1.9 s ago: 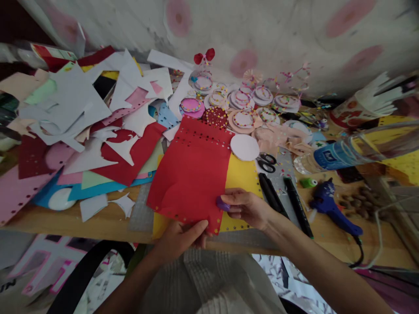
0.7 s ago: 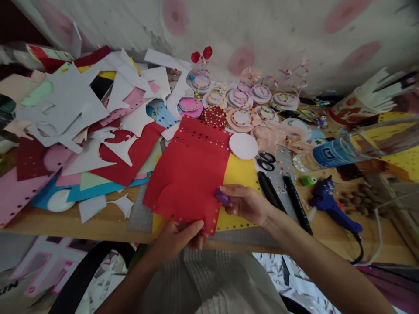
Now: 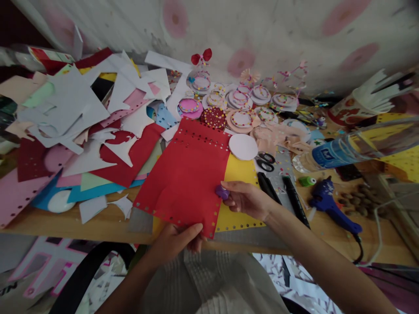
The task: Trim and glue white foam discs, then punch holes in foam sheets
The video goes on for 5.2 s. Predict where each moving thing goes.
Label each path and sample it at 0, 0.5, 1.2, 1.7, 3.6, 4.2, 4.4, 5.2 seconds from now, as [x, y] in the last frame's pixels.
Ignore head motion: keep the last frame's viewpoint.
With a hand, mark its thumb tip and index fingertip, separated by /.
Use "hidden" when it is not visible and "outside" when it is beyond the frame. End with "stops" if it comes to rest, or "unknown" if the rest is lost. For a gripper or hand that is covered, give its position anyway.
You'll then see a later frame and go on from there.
red sheet with punched holes: [187, 179] [191, 179] [187, 184] [191, 184] [207, 170] [221, 167] [220, 164] [211, 177]
small purple craft punch: [223, 192] [224, 193] [224, 190] [223, 191] [235, 211] [232, 208] [234, 206] [227, 219]
left hand: [205, 224]/[201, 241] [206, 226]/[201, 243] [203, 235]/[200, 253] [202, 232]/[200, 250] [158, 201]/[160, 206] [203, 200]/[213, 200] [201, 182]/[207, 195] [210, 200]/[205, 223]
right hand: [222, 184]/[225, 191] [220, 186]/[226, 192] [223, 183]/[226, 190] [221, 185]/[226, 191] [241, 206]/[237, 202] [239, 203]/[230, 199] [241, 201]/[232, 198] [230, 215]/[227, 214]

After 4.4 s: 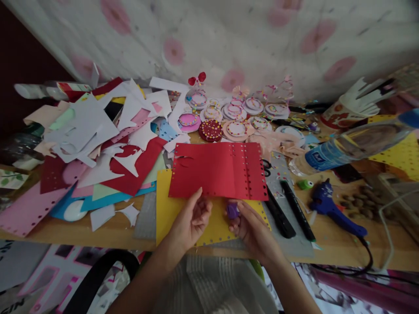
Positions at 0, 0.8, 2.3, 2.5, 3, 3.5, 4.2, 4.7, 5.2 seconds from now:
red sheet with punched holes: [218, 171] [210, 183] [206, 185] [205, 186] [205, 185] [207, 185] [206, 186] stops
small purple craft punch: [232, 210] [226, 223] [223, 218] [223, 218] [223, 217] [223, 217] [222, 216] [221, 214] [221, 213]
left hand: [201, 189]/[206, 200] [210, 205]/[206, 228] [210, 208]/[202, 229] [209, 209]/[201, 229] [210, 208]/[201, 229] [211, 208]/[202, 229] [211, 209]/[203, 225] [212, 214]/[204, 219] [213, 214]/[206, 225]
right hand: [238, 205]/[231, 202] [228, 218]/[226, 218] [222, 219]/[221, 216] [221, 219]/[220, 219] [223, 215]/[219, 217] [222, 218]/[219, 216] [221, 218]/[220, 215] [223, 212]/[225, 215] [222, 209]/[227, 218]

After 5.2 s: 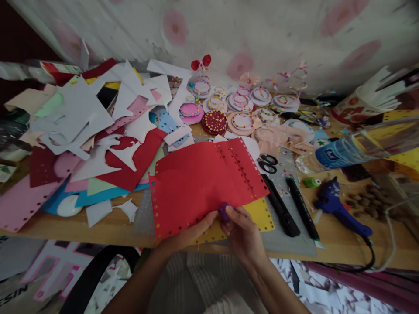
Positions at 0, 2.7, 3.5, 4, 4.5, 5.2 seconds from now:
small purple craft punch: [225, 212] [235, 213] [275, 240] [224, 225] [221, 216] [223, 213]
right hand: [226, 208]/[231, 217] [238, 210]/[239, 218] [287, 250]/[270, 219] [225, 224]/[220, 220] [225, 213]/[219, 214] [227, 212]/[225, 212]

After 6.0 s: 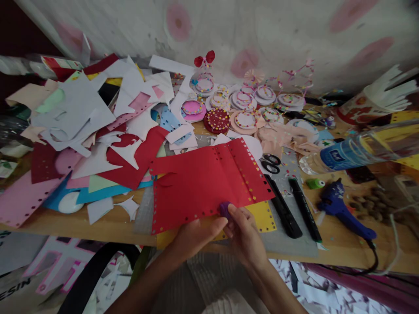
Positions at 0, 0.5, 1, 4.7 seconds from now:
red sheet with punched holes: [209, 182] [208, 181] [207, 177] [198, 187]
right hand: [230, 205]/[234, 218] [227, 205]/[229, 217] [233, 211]/[227, 212] [235, 204]/[237, 213]

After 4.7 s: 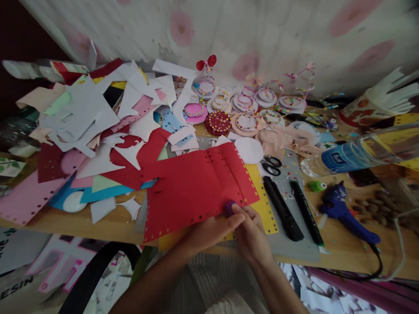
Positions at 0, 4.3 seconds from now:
red sheet with punched holes: [198, 188] [190, 165]
left hand: [238, 212]/[236, 218] [180, 175]/[179, 181]

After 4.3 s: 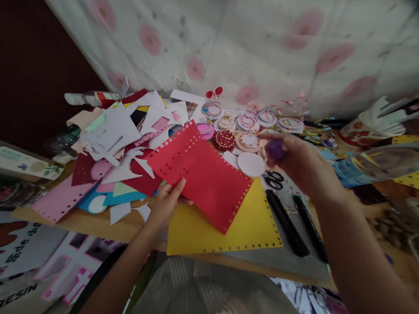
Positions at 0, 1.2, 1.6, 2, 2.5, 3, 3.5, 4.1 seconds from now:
red sheet with punched holes: [200, 174] [204, 182] [202, 180] [201, 181] [204, 181] [203, 182] [207, 185] [216, 185]
small purple craft punch: hidden [254, 217] [233, 227] [216, 220] [216, 222] [218, 224] [221, 221] [222, 225]
left hand: [192, 183]/[190, 188] [197, 200]/[199, 210] [200, 201]/[204, 223] [205, 204]/[200, 234] [206, 205]/[202, 236] [206, 207]/[202, 237] [211, 211]/[205, 243] [213, 214]/[205, 250]

